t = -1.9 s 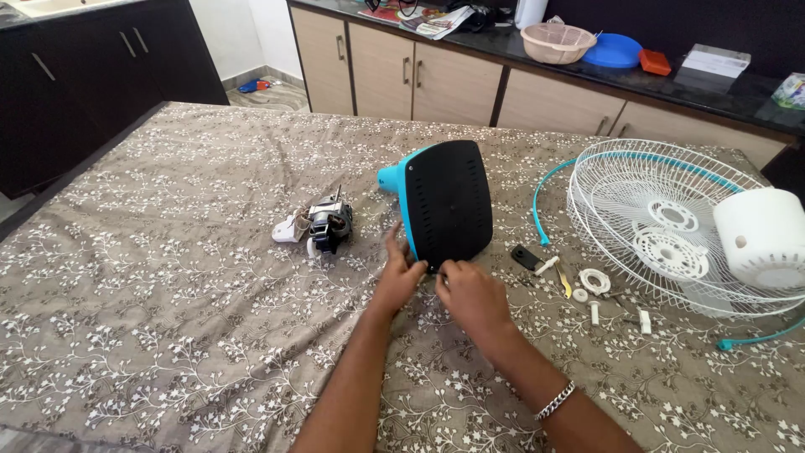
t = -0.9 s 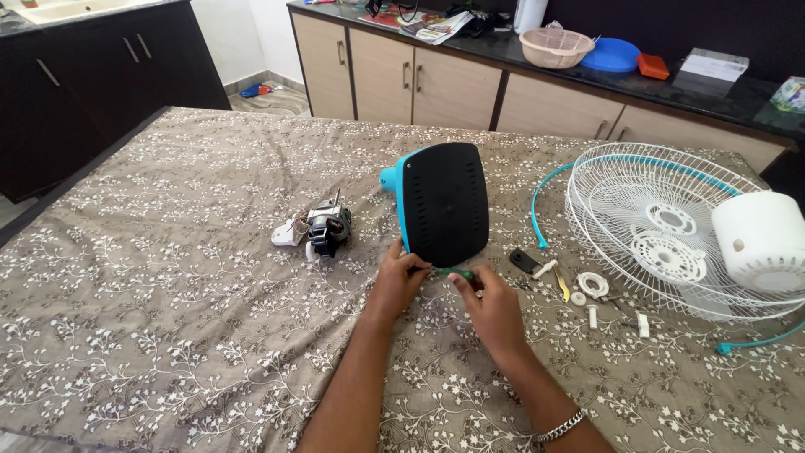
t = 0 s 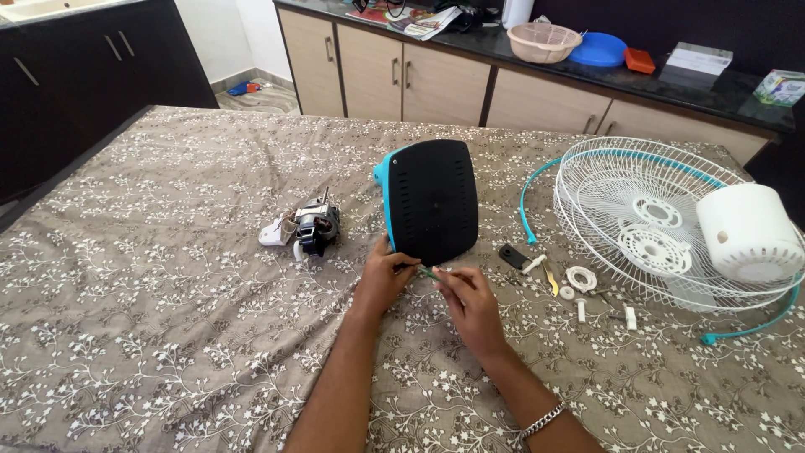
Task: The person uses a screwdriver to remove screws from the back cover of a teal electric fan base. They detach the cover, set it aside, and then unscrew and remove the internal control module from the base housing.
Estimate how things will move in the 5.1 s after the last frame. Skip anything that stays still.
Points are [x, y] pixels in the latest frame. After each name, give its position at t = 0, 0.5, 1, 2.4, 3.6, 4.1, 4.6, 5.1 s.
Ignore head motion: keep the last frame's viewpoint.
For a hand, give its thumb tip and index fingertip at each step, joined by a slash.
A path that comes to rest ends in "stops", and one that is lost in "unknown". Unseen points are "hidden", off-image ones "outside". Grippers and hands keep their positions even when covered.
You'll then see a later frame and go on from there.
green-handled screwdriver: [430, 273] [429, 276] [429, 277] [427, 276] [455, 280] stops
right hand: [441, 288]/[434, 267] [432, 297]/[425, 277] [432, 295]/[428, 277] [435, 302]/[419, 282] [446, 282]/[447, 274] [439, 284]/[442, 280] [450, 282]/[452, 275] [448, 284]/[452, 275]

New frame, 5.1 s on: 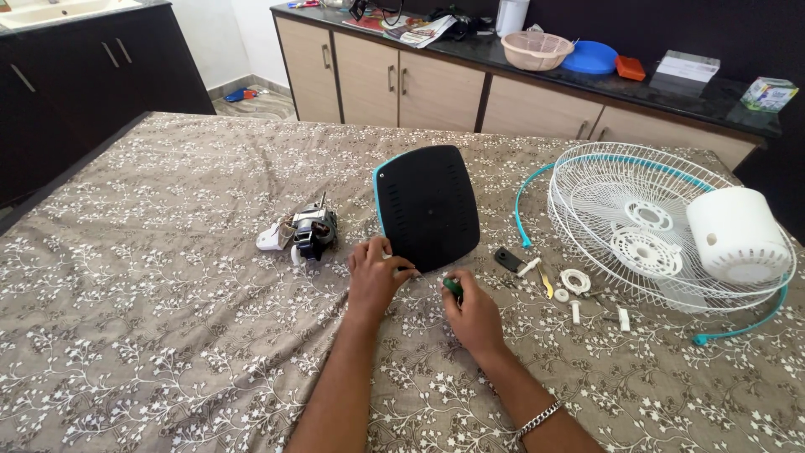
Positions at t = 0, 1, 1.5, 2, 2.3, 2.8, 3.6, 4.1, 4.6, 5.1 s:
teal fan base with black cover: [426, 208] [429, 207] [428, 210] [429, 212] [421, 196] [432, 215] [418, 220] [409, 203] [436, 220] [436, 222]
green-handled screwdriver: [450, 286] [480, 281] [492, 286] [502, 278] [480, 276] [484, 275] [504, 279] [467, 283] [448, 280] [450, 285]
left hand: [414, 280]/[406, 266] [454, 295]/[454, 284] [394, 249]/[371, 234] [405, 254]/[384, 234] [407, 247]/[391, 234] [445, 270]/[434, 261] [383, 239]/[370, 235] [385, 239]/[373, 236] [424, 260]/[393, 231] [423, 269]/[389, 231]
right hand: [446, 289]/[449, 280] [462, 285]/[455, 293] [486, 298]/[490, 285] [500, 287]/[491, 276] [465, 279]/[479, 256] [466, 269]/[473, 258] [514, 264]/[491, 259] [449, 278]/[451, 283] [450, 280]/[448, 287] [456, 289]/[451, 275]

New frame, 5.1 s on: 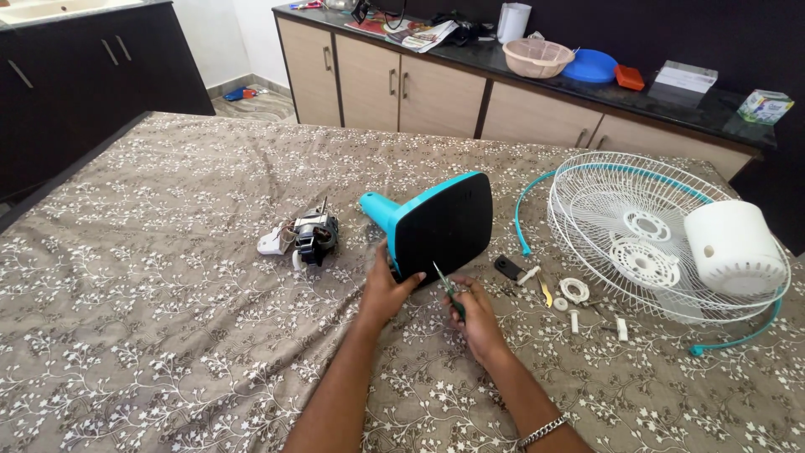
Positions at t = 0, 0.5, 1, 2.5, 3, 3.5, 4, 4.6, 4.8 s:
teal fan base with black cover: [438, 228] [425, 208] [430, 218] [441, 229] stops
green-handled screwdriver: [450, 291] [439, 297] [449, 298] [446, 304] [444, 304] [436, 297] stops
left hand: [424, 276]/[391, 237] [425, 268]/[383, 227] [409, 257]/[375, 235] [422, 265]/[393, 238] [424, 266]/[395, 240] stops
right hand: [457, 295]/[452, 281] [446, 296]/[434, 289] [443, 298]/[442, 287] [437, 303]/[434, 296] [435, 299]/[437, 308] [434, 305]/[435, 295] [431, 305]/[438, 302] [434, 303]/[437, 298] [434, 302]/[439, 295]

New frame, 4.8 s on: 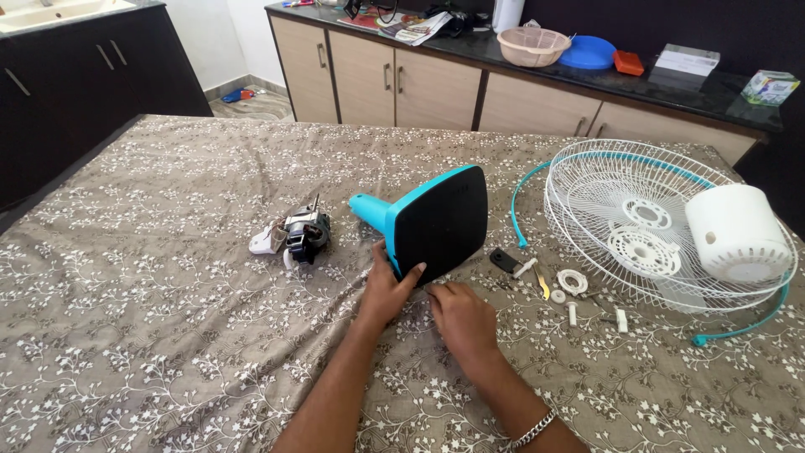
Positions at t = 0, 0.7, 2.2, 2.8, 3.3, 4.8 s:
green-handled screwdriver: [430, 293] [433, 296] [425, 293] [422, 287] [444, 289] [444, 303]
right hand: [430, 298]/[434, 291] [431, 302]/[441, 299] [428, 304]/[426, 295] [433, 301]/[429, 283] [438, 289]/[444, 277] [432, 301]/[431, 288]

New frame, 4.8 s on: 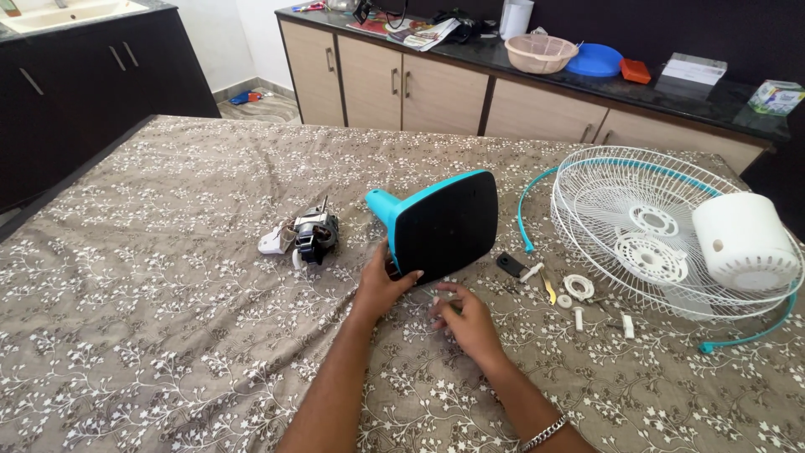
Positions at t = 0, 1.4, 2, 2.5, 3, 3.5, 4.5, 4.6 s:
right hand: [438, 301]/[437, 289] [436, 300]/[440, 287] [440, 303]/[444, 292] [436, 301]/[444, 295] [440, 297]/[444, 292] [457, 293]/[445, 311] [437, 308]/[442, 297] [436, 309]/[445, 299]

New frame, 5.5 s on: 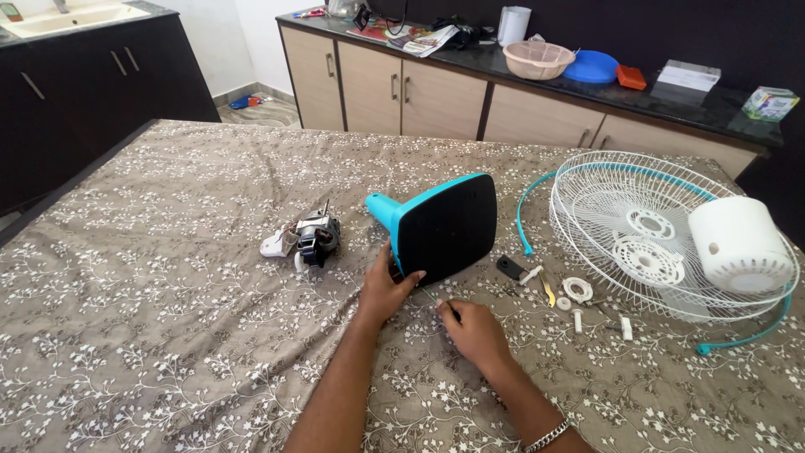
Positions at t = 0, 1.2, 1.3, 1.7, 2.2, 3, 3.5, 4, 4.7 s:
right hand: [439, 303]/[444, 320] [441, 304]/[445, 301] [441, 304]/[445, 297] [439, 305]/[452, 300] [442, 311]/[441, 298] [447, 306]/[460, 286] [431, 309]/[449, 286] [439, 310]/[443, 298] [442, 306]/[449, 287]

